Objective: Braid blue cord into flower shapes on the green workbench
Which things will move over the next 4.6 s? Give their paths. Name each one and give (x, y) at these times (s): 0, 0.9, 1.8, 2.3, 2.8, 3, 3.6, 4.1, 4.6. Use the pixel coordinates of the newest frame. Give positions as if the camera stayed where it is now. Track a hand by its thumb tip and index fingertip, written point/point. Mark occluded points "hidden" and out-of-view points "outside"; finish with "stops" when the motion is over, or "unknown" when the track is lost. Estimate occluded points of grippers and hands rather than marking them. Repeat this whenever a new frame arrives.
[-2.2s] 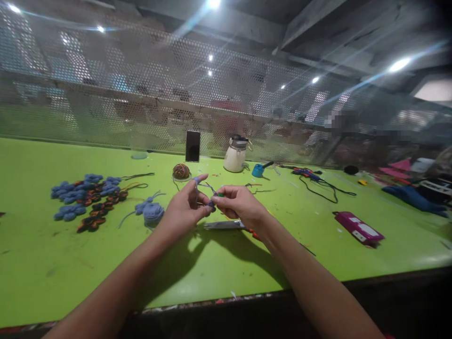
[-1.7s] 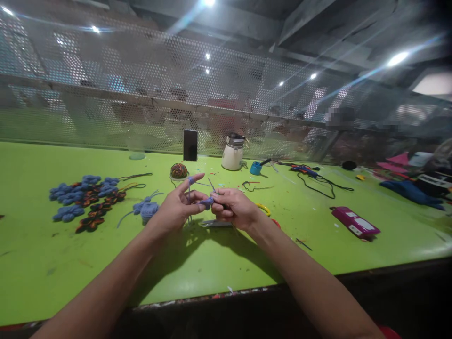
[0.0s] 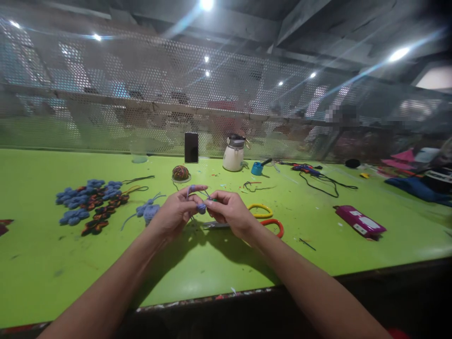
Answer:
left hand: (205, 207)/(207, 189) (209, 200)/(204, 185) (209, 202)/(206, 181) (209, 205)/(207, 179) (207, 202)/(205, 179) (207, 202)/(205, 179) (206, 198)/(198, 171) (205, 197)/(195, 171) (202, 196)/(197, 174)
right hand: (205, 202)/(210, 206) (207, 206)/(210, 203) (211, 201)/(215, 206) (216, 202)/(218, 205) (216, 204)/(209, 197) (217, 202)/(210, 195) (218, 204)/(207, 195) (217, 201)/(207, 188) (221, 205)/(209, 196)

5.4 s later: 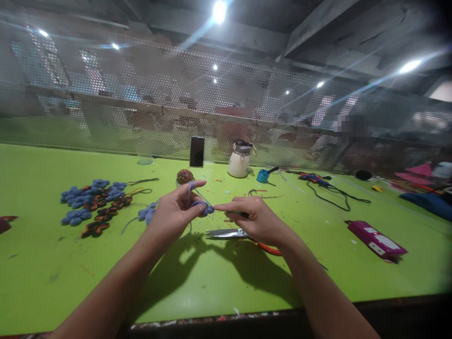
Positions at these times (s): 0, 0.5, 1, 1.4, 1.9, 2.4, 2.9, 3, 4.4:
crochet hook: (225, 212) (225, 212) (219, 212) (218, 208) (219, 205) (226, 207) (223, 206) (222, 206) (216, 210)
left hand: (210, 205)/(206, 184) (210, 205)/(206, 185) (211, 208)/(211, 191) (209, 206)/(208, 182) (210, 205)/(198, 177) (204, 202)/(197, 178) (212, 210)/(210, 187) stops
right hand: (229, 215)/(212, 210) (232, 215)/(213, 210) (232, 219)/(212, 210) (216, 213)/(208, 203) (215, 209)/(219, 204) (227, 211)/(223, 211) (221, 210)/(222, 208) (220, 209)/(214, 199) (214, 212)/(212, 209)

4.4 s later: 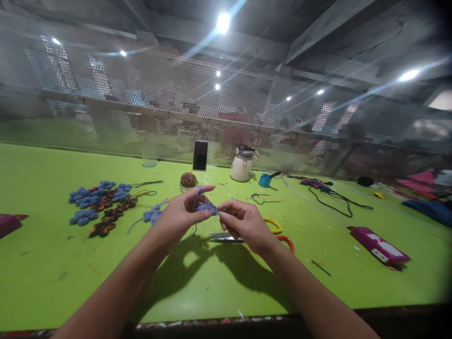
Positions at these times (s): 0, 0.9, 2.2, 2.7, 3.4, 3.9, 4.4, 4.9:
blue yarn flower piece: (208, 209) (207, 211) (203, 208) (204, 214) (207, 220) (208, 225) stops
crochet hook: (220, 213) (223, 220) (222, 218) (223, 218) (230, 220) (231, 225) stops
left hand: (216, 211)/(214, 187) (214, 212)/(210, 180) (215, 214)/(211, 187) (211, 219)/(214, 191) (214, 225)/(218, 194) (214, 231)/(223, 201) stops
right hand: (219, 215)/(217, 212) (218, 216)/(218, 216) (218, 217)/(223, 215) (222, 221)/(225, 219) (233, 223)/(234, 224) (237, 230)/(238, 230) stops

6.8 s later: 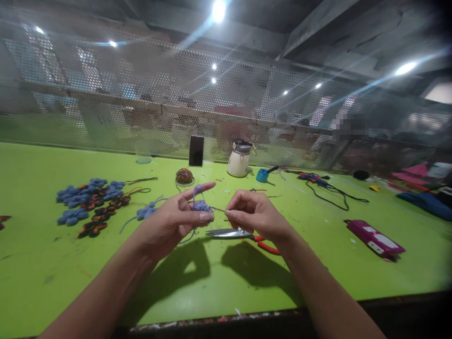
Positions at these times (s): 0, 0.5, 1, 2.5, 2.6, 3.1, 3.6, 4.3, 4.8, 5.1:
crochet hook: (225, 211) (226, 214) (228, 213) (223, 213) (222, 213) (221, 210) (219, 215) (216, 215) (217, 216) (218, 208)
left hand: (214, 216)/(214, 183) (211, 217)/(213, 185) (207, 218)/(214, 187) (216, 222)/(218, 191) (217, 220)/(216, 191) (218, 216)/(205, 177) (213, 210)/(207, 184) (211, 213)/(206, 181) (212, 205)/(200, 180) (207, 209)/(204, 181)
right hand: (228, 217)/(231, 215) (228, 219)/(233, 217) (232, 218)/(236, 217) (227, 218)/(227, 215) (225, 216)/(218, 207) (221, 215)/(210, 206) (219, 216)/(207, 207) (214, 216)/(216, 214) (213, 209)/(213, 209) (223, 213)/(218, 211)

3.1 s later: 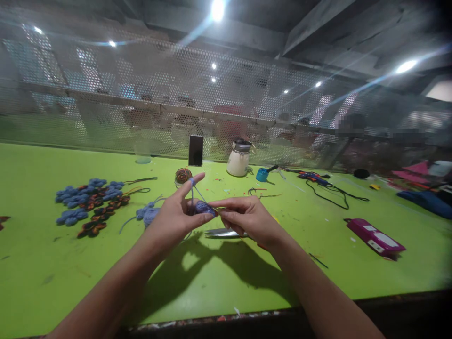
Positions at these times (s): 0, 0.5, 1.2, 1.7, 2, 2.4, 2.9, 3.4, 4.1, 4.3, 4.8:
left hand: (217, 215)/(204, 176) (212, 209)/(206, 184) (210, 212)/(205, 180) (211, 204)/(199, 179) (206, 208)/(203, 180) (202, 214)/(208, 187) (212, 211)/(217, 187) (207, 200)/(205, 176) (208, 207)/(211, 185) (212, 207)/(214, 187) (199, 201)/(200, 180)
right hand: (219, 214)/(208, 206) (217, 216)/(206, 206) (213, 215)/(215, 213) (212, 208)/(212, 209) (221, 212)/(217, 211) (232, 214)/(225, 216) (216, 211)/(219, 214) (218, 206)/(218, 206) stops

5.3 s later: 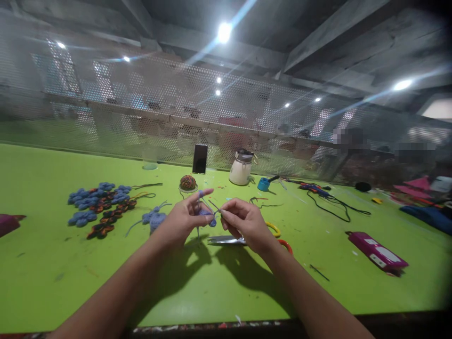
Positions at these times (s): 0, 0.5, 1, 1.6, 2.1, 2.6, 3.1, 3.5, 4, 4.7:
blue yarn flower piece: (208, 218) (208, 210) (202, 211) (207, 214) (207, 213) (205, 214) (201, 215) (198, 217) (213, 222) (212, 216)
crochet hook: (220, 211) (223, 215) (222, 209) (222, 215) (226, 219) (222, 211) (221, 213) (221, 218) (224, 221) (225, 211)
left hand: (216, 217)/(215, 193) (217, 210)/(206, 180) (203, 207)/(203, 180) (216, 217)/(214, 185) (212, 213)/(220, 185) (208, 213)/(211, 187) (202, 212)/(211, 186) (201, 212)/(212, 193) (218, 228)/(219, 188) (216, 217)/(217, 197)
right hand: (222, 214)/(223, 215) (222, 209)/(223, 210) (224, 213)/(224, 212) (223, 213)/(224, 214) (221, 212)/(223, 212) (222, 212)/(223, 214) (222, 215)/(223, 217) (222, 219)/(223, 221) (222, 217)/(218, 209) (225, 215)/(218, 207)

